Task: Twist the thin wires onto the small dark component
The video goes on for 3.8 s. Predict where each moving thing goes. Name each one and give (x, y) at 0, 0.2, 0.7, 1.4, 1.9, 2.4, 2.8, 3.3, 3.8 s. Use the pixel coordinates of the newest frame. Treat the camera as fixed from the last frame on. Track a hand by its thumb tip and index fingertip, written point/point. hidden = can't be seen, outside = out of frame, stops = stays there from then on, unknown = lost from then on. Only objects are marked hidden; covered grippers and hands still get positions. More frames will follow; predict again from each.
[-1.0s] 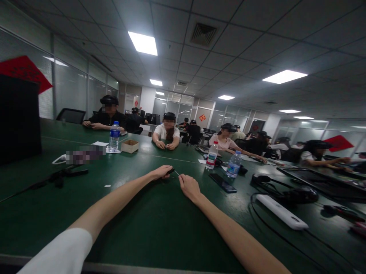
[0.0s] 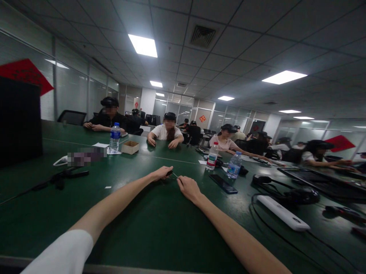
small dark component with thin wires: (170, 173) (170, 173) (171, 174) (170, 177) (169, 177) (168, 174) (167, 171) (167, 171) (162, 183)
left hand: (174, 165)/(170, 174) (174, 165)/(171, 175) (175, 167)/(171, 176) (176, 173)/(169, 179) (176, 173)/(169, 179) (174, 167)/(170, 175) (171, 163)/(169, 172) (171, 165)/(171, 165) (158, 175)/(160, 175)

